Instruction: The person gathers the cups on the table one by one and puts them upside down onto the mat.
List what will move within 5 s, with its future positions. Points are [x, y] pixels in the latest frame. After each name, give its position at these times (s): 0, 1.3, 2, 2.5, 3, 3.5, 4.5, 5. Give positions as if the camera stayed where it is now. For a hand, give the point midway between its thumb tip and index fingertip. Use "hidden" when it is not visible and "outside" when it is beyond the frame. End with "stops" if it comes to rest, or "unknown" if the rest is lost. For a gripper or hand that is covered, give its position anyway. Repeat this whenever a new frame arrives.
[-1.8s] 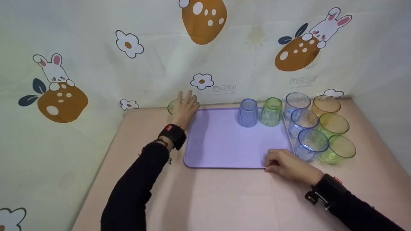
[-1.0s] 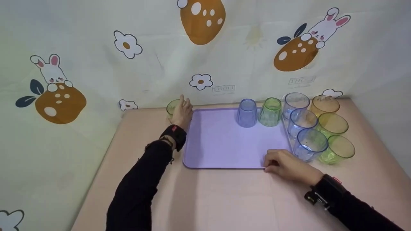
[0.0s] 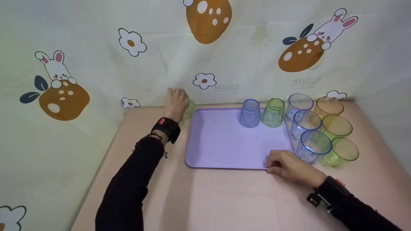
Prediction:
green plastic cup: [186, 108] [217, 106] [224, 108] [226, 110] [229, 111] stops
left hand: [177, 105] [213, 113] [220, 116] [223, 118] [225, 118] [225, 120] [220, 144] [223, 170]

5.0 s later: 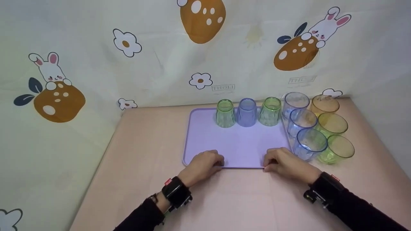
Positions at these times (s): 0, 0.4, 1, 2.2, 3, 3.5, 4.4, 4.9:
right hand: [261, 171] [261, 171] [262, 171] [315, 138] [338, 149] [335, 150] stops

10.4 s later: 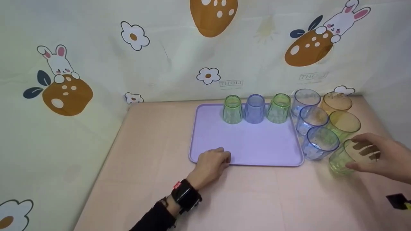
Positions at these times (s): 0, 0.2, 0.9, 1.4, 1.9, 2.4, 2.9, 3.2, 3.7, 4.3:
green plastic cup: [350, 157] [346, 155] [315, 149] [287, 145] [270, 141] [264, 129] [263, 127] [261, 126] [273, 125] [276, 126]
right hand: [343, 154] [340, 152] [312, 144] [284, 143] [272, 141] [269, 128] [259, 131] [258, 129] [271, 129] [276, 130]

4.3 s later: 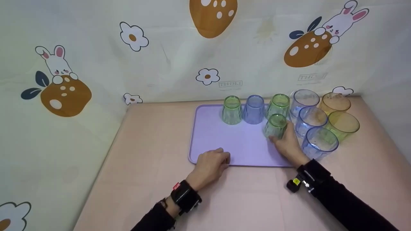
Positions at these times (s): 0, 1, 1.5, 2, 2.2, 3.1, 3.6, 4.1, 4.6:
blue plastic cup: [319, 143] [319, 143] [319, 143] [319, 143] [319, 143] [319, 143] [320, 143] [319, 144] [323, 134]
right hand: [275, 131] [278, 131] [279, 127] [309, 124] [318, 126] [323, 146] [323, 144] [321, 145] [323, 134]

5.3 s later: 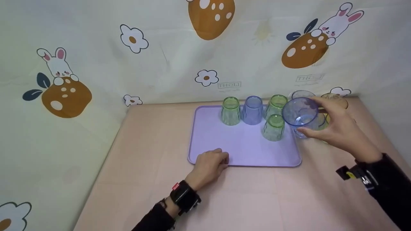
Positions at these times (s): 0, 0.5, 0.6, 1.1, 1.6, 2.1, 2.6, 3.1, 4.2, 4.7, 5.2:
blue plastic cup: [302, 116] [286, 110] [284, 110] [269, 115] [262, 112] [259, 117] [255, 122] [254, 124] stops
right hand: [301, 117] [282, 112] [279, 112] [263, 117] [249, 120] [244, 128] [239, 134] [239, 137] [240, 138] [239, 138] [234, 141]

